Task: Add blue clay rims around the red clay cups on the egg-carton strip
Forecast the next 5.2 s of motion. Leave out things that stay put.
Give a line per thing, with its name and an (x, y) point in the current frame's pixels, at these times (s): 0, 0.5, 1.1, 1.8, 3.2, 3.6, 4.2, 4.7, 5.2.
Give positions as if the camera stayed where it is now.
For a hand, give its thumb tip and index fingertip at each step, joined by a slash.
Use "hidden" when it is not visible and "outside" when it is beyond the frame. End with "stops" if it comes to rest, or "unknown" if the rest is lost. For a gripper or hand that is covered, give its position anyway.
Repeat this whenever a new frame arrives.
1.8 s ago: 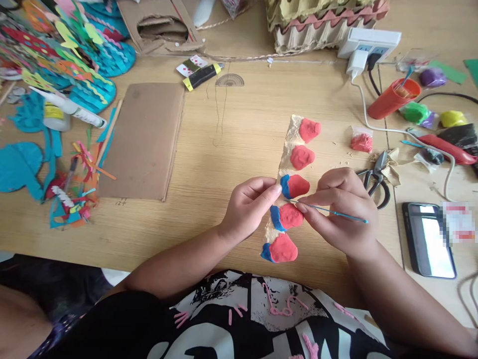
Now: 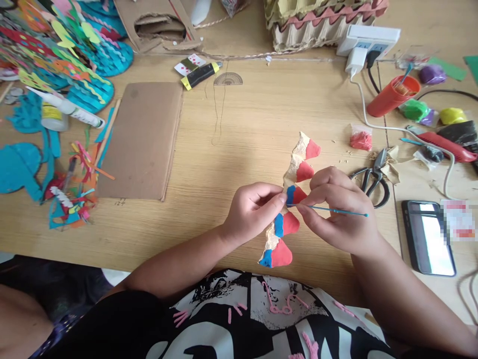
egg-carton strip with red clay cups: (292, 196) (292, 193) (290, 176) (294, 183) (294, 187) (293, 184) (285, 178) (288, 174) (288, 175)
thin blue sculpting tool: (331, 210) (338, 207) (340, 174) hidden hidden hidden (338, 206) (334, 202) (335, 201)
left hand: (287, 194)/(287, 203) (286, 192)/(288, 200) (277, 176)/(281, 178) (283, 181)/(283, 190) (276, 177)/(280, 194) (275, 176)/(279, 192) (275, 183)/(282, 192) (283, 192)/(296, 190) (283, 193)/(298, 193)
right hand: (298, 205)/(302, 208) (306, 204)/(312, 208) (322, 165)/(312, 166) (305, 180)/(291, 188) (303, 179)/(286, 187) (304, 172)/(287, 180) (301, 199)/(307, 199) (299, 196)/(302, 198) (300, 194)/(302, 194)

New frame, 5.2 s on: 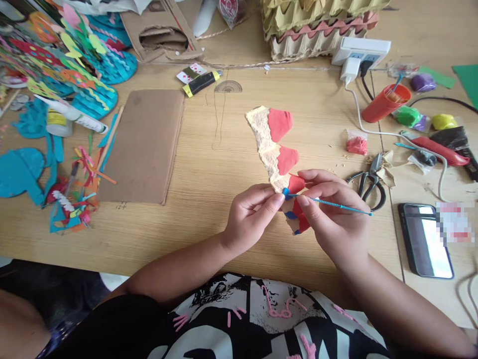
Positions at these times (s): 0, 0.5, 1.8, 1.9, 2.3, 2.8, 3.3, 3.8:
left hand: (281, 197)/(295, 197) (282, 197)/(290, 207) (281, 200)/(283, 213) (281, 199)/(283, 214) (282, 200)/(282, 215) (282, 199)/(284, 213) (279, 198)/(288, 202) (277, 194)/(280, 207)

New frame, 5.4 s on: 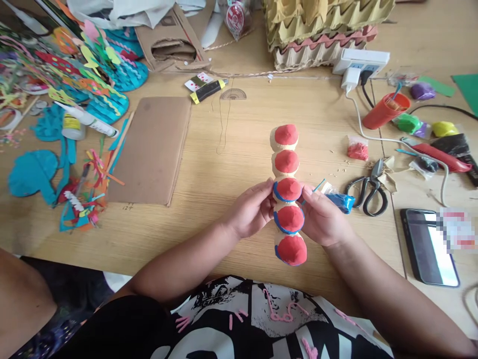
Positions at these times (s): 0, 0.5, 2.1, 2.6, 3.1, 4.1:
egg-carton strip with red clay cups: (288, 190) (285, 195) (291, 185) (292, 190) (291, 190) (283, 181)
thin blue sculpting tool: (319, 186) (318, 190) hidden (319, 191) (326, 185) (348, 168)

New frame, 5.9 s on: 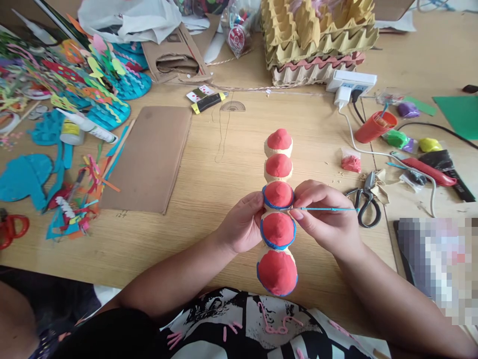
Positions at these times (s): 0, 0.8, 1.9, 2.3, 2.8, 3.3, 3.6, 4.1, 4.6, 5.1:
egg-carton strip with red clay cups: (279, 196) (281, 201) (279, 205) (280, 206) (279, 205) (279, 204) (281, 205) (280, 206) (284, 209) (285, 210)
thin blue sculpting tool: (320, 209) (325, 216) (331, 222) (333, 218) (329, 215) (331, 219) (331, 227) (330, 227) (334, 223) (328, 227)
left hand: (263, 191)/(271, 206) (266, 193)/(273, 211) (271, 193)/(278, 216) (274, 197)/(283, 217) (275, 193)/(273, 218) (271, 196)/(274, 216) (265, 194)/(267, 215) (268, 196)/(260, 216) (272, 201)/(268, 218) (275, 205)/(270, 222)
right hand: (289, 214)/(297, 213) (290, 215)/(300, 218) (292, 222)/(306, 225) (292, 220)/(308, 223) (292, 217)/(306, 221) (294, 219)/(308, 225) (292, 225)/(303, 229) (292, 226)/(303, 230) (297, 225)/(303, 224) (291, 226)/(297, 226)

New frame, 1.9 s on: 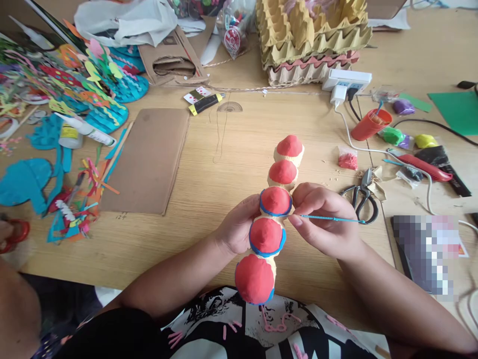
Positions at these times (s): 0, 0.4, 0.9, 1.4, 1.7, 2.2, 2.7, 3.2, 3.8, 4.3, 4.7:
thin blue sculpting tool: (326, 218) (327, 215) (324, 212) (326, 216) (326, 223) (325, 224) (329, 219) (323, 223) (322, 228) (323, 224) (321, 221)
left hand: (267, 192)/(276, 214) (270, 196)/(280, 215) (271, 191)/(270, 216) (267, 195)/(272, 214) (262, 193)/(265, 214) (264, 195)/(258, 214) (269, 200)/(266, 216) (272, 203)/(267, 221) stops

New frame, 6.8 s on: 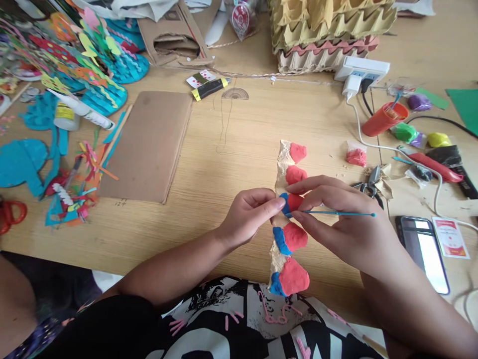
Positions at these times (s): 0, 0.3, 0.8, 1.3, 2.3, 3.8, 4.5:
egg-carton strip with red clay cups: (289, 205) (289, 204) (290, 206) (290, 201) (289, 190) (291, 189) (280, 182)
thin blue sculpting tool: (333, 212) (338, 207) (335, 207) (339, 206) (334, 206) (334, 207) (366, 174)
left hand: (282, 199)/(276, 218) (280, 197)/(276, 214) (282, 203)/(275, 221) (283, 203)/(278, 219) (284, 207)/(284, 218) (285, 213)/(292, 218) (276, 175)/(273, 197)
right hand: (296, 214)/(297, 216) (298, 208)/(300, 210) (295, 210)/(303, 212) (298, 203)/(308, 207) (296, 200)/(307, 210) (297, 199)/(307, 210) (342, 155)/(330, 155)

